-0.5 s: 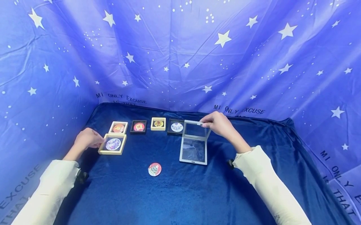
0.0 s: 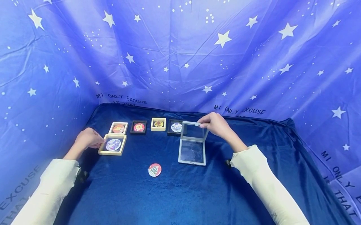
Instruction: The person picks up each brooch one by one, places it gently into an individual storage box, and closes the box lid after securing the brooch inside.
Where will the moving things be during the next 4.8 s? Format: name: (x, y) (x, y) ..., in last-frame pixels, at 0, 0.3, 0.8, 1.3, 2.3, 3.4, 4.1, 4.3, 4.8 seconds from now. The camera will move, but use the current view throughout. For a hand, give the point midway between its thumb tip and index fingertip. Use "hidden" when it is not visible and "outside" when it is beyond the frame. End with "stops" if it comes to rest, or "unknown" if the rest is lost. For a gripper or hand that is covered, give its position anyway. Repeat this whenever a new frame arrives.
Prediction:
round red Christmas tree brooch: (155, 170) (155, 170) (155, 170) (155, 170) (155, 170) (157, 169) (162, 166) (163, 164) (166, 159)
left hand: (107, 143) (107, 142) (116, 134) (144, 132) (160, 167) (160, 172) (166, 169) (167, 167) (171, 162)

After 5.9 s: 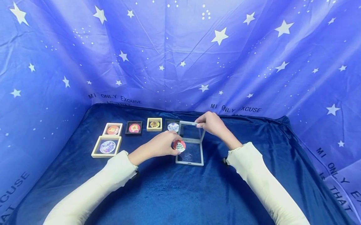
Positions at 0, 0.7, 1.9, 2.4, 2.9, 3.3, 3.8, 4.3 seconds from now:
round red Christmas tree brooch: (179, 146) (189, 149) (190, 152) stops
left hand: (186, 148) (194, 151) (195, 155) (195, 156) (195, 155) (195, 155) (195, 154) (196, 150)

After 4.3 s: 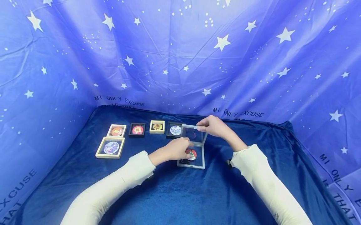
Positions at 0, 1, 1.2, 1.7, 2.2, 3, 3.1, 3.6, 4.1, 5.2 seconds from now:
left hand: (198, 153) (190, 122) (188, 127) (188, 130) (190, 130) (186, 128) (187, 129) (187, 129) (187, 130) (186, 134)
right hand: (202, 128) (208, 124) (208, 127) (208, 130) (207, 132) (203, 131) (203, 131) (203, 132) (204, 132) (204, 136)

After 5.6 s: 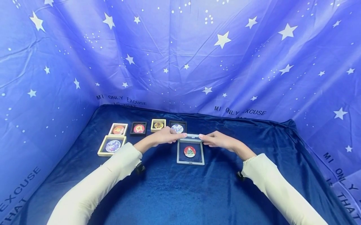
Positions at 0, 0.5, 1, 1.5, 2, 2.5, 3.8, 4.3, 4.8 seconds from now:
left hand: (186, 139) (187, 144) (187, 148) (187, 153) (187, 153) stops
right hand: (204, 139) (205, 144) (205, 148) (203, 151) (203, 152) (203, 153) stops

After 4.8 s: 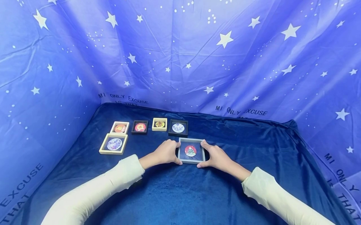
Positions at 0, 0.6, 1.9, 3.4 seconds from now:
grey hinged box with clear windows: (191, 151) (192, 151) (191, 151) (152, 146)
round red Christmas tree brooch: (191, 151) (191, 151) (191, 152) (152, 146)
left hand: (187, 155) (187, 154) (184, 152) (145, 146)

